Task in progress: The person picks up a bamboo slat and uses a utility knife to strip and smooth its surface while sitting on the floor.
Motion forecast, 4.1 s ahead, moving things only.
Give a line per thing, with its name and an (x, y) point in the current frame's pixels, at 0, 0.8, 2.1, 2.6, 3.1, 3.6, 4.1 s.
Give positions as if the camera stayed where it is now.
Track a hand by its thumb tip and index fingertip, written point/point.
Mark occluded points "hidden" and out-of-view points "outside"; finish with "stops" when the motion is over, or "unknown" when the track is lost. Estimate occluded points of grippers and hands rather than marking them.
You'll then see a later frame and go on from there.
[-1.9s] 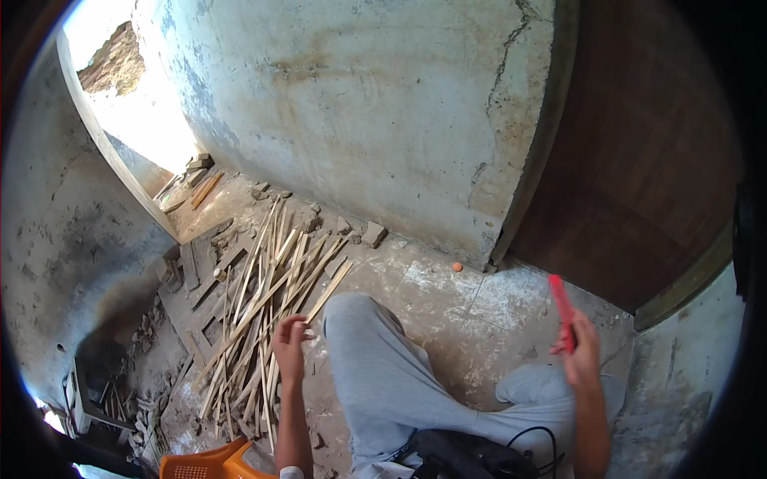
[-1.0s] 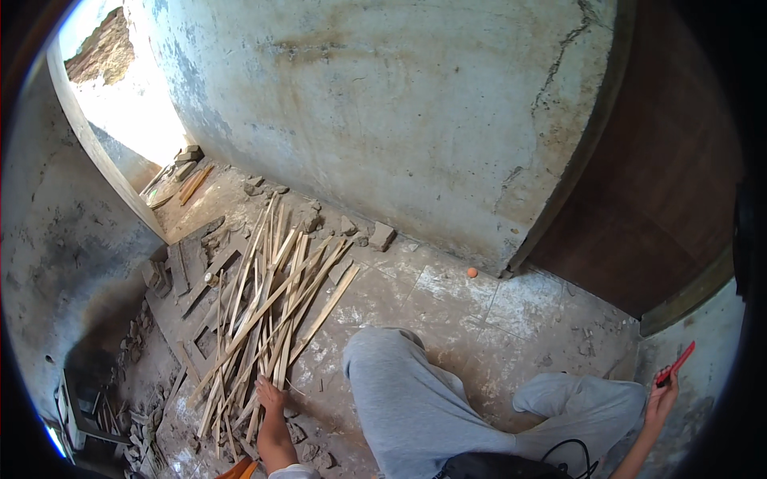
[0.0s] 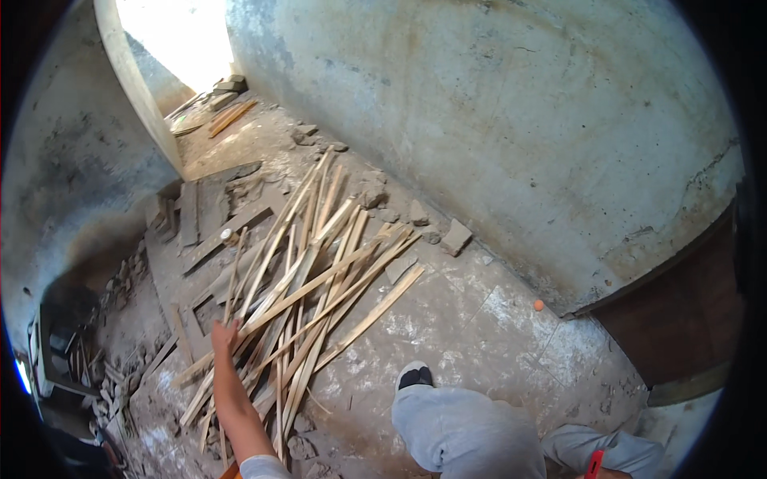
red utility knife: (594, 465) (592, 468) (615, 456) (631, 453) hidden (660, 453) (586, 447)
bundle of bamboo slats: (294, 293) (322, 303) (334, 309) (378, 265) (333, 341) (362, 286) (338, 327)
left hand: (244, 320)/(224, 319) (304, 361)/(266, 335) (318, 360)/(291, 343) (308, 358)/(291, 347) (322, 348)/(308, 344) (327, 354)/(314, 354) (283, 390)/(273, 387)
right hand: outside outside (597, 460)/(580, 469) (615, 454)/(600, 459) (663, 453)/(650, 454) (656, 457)/(652, 457) (629, 438)/(622, 444)

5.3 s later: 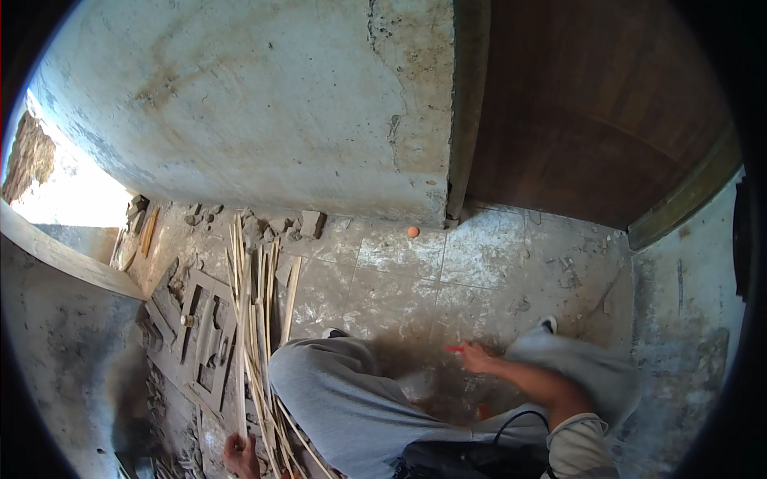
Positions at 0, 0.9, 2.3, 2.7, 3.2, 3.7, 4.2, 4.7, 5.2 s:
red utility knife: (457, 350) hidden (593, 326) (595, 322) (596, 326) (585, 327) (580, 340) (591, 369) (622, 383)
long pale bamboo slat: hidden hidden hidden hidden (265, 364) (259, 356) (202, 299) (261, 270) (397, 297)
thin bamboo slat: (241, 365) (201, 347) (225, 389) (220, 380) (220, 380) (220, 380) hidden hidden hidden
left hand: (248, 439)/(233, 437) (219, 435)/(211, 430) (257, 388)/(245, 386) (288, 398)/(277, 392) (277, 392)/(276, 392) (270, 393)/(268, 392) (245, 380)/(239, 370) (230, 404)/(229, 392) (299, 429)/(298, 412)
right hand: (456, 364)/(460, 360) (422, 442)/(429, 439) (608, 315)/(605, 299) (607, 313)/(605, 295) (607, 320)/(605, 298) (595, 329)/(597, 300) (582, 345)/(591, 308) (573, 364)/(583, 320) (596, 371)/(601, 338)

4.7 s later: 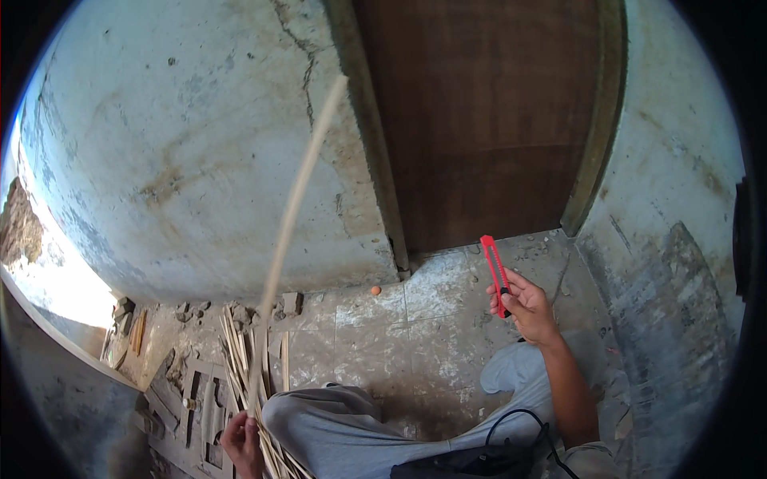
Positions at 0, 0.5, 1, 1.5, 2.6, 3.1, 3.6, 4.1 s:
red utility knife: (496, 275) (509, 266) (501, 280) (491, 292) (506, 287) (482, 310) (468, 308) (444, 337)
long pale bamboo slat: (267, 305) (365, 303) (385, 323) (432, 350) (394, 373) (408, 389) (415, 341) (418, 347)
left hand: (248, 420)/(246, 413) (312, 427)/(309, 418) (330, 436)/(325, 428) (350, 445)/(344, 435) (372, 435)/(360, 427) (444, 362)/(438, 352) (406, 351)/(421, 352) (403, 359)/(416, 370)
right hand: (502, 296)/(497, 268) (517, 287)/(511, 268) (495, 282)/(490, 284) (471, 285)/(466, 288) (489, 275)/(487, 279) (469, 301)/(466, 304) (466, 312)/(465, 300) (446, 346)/(446, 326)

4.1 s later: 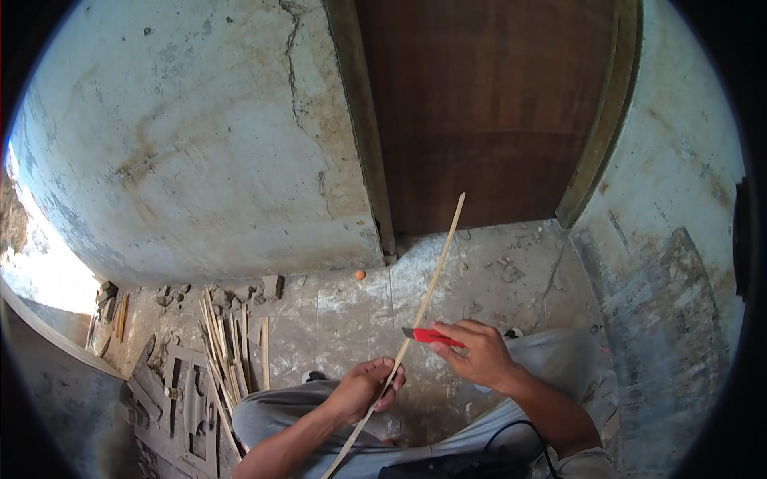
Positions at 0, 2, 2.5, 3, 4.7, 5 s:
long pale bamboo slat: (405, 346) (399, 330) (406, 341) (400, 330) (394, 327) (398, 323)
left hand: (388, 359)/(403, 372) (386, 354)/(401, 365) (394, 352)/(409, 364) (392, 339)/(407, 350) (385, 342)/(398, 352) (386, 344)/(401, 355)

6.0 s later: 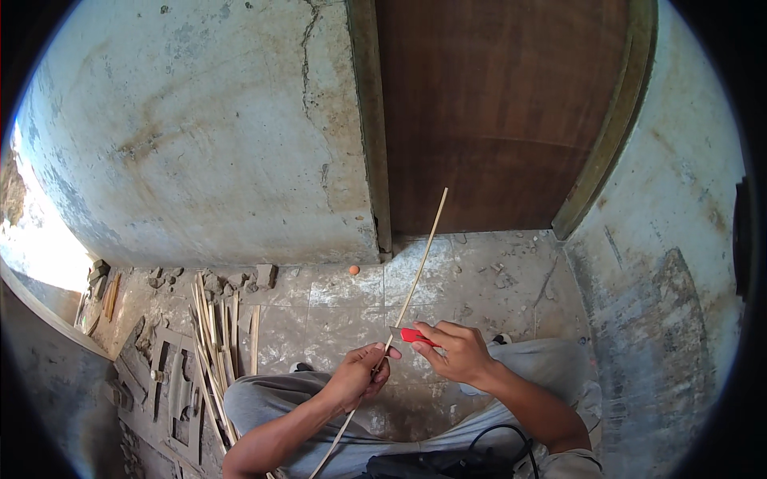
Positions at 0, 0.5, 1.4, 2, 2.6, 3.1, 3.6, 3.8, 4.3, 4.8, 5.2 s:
red utility knife: (417, 338) (440, 310) (489, 269) (431, 333) (428, 332) (442, 317) (469, 293) (480, 285) (519, 252) (515, 268) (497, 277)
long pale bamboo slat: (392, 335) (404, 330) (415, 343) (399, 332) (398, 332) (404, 337) (409, 342) (412, 344) (423, 352) (414, 344) (416, 340)
left hand: (381, 347)/(397, 358) (382, 354)/(399, 367) (391, 365)/(404, 377) (382, 352)/(394, 363) (383, 352)/(394, 363) unknown
right hand: (417, 347)/(418, 325) (437, 320)/(440, 300) (491, 273)/(493, 266) (427, 343)/(430, 323) (426, 340)/(432, 322) (437, 326)/(445, 309) (461, 300)/(469, 285) (475, 288)/(482, 275) (512, 255)/(518, 248) (513, 269)/(517, 268) (492, 292)/(503, 279)

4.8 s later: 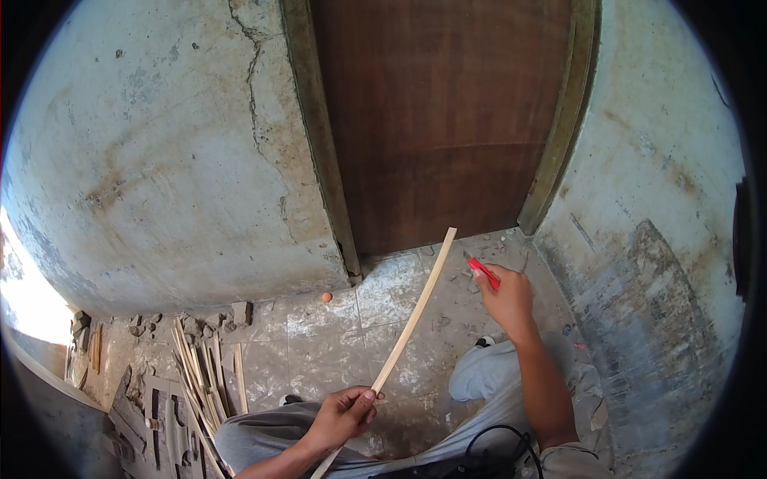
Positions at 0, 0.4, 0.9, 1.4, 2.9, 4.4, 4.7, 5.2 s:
red utility knife: (482, 272) (466, 284) (469, 272) (469, 271) (489, 261) (444, 304) (433, 317) (429, 322)
left hand: (372, 393)/(384, 399) (373, 391)/(384, 397) (371, 392)/(382, 397) (372, 392)/(383, 400) (368, 391)/(379, 398) (367, 391)/(377, 384) stops
right hand: (479, 273)/(484, 271) (462, 298)/(472, 284) (470, 273)/(474, 262) (466, 275)/(470, 262) (489, 261)/(493, 262) (440, 310)/(442, 296) (429, 326)/(433, 310) (427, 329)/(431, 314)

